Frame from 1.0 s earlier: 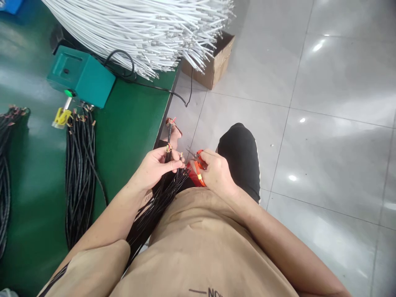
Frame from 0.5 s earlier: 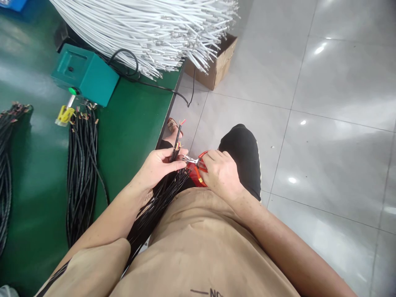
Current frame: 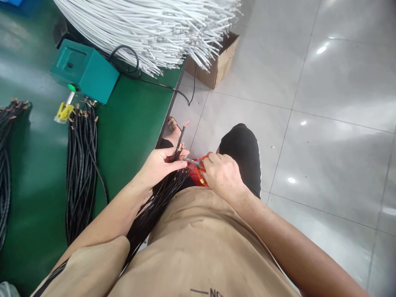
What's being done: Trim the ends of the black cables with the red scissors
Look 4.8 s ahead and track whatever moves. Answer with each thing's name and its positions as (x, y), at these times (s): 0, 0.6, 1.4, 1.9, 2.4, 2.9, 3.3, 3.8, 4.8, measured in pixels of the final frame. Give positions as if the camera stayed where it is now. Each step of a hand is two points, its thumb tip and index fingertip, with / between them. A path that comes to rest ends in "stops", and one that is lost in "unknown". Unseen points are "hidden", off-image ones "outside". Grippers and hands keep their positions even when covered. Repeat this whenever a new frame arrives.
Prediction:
red scissors: (200, 165) (200, 165) (201, 162) (201, 163) (201, 161) (200, 165) (201, 165) (202, 167) (202, 143)
left hand: (188, 163)/(188, 152) (189, 163)/(188, 152) (188, 163)/(187, 148) (186, 160)/(173, 160) (186, 160)/(174, 161) (186, 159)/(187, 153) (187, 159)/(188, 153) (187, 160)/(188, 151) (181, 150)/(183, 149)
right hand: (201, 165)/(207, 169) (199, 165)/(204, 165) (197, 162)/(205, 166) (198, 162)/(207, 170) (198, 159)/(209, 169) (203, 163)/(205, 168) (205, 162)/(209, 168) (202, 163)/(209, 170) (187, 142)/(189, 147)

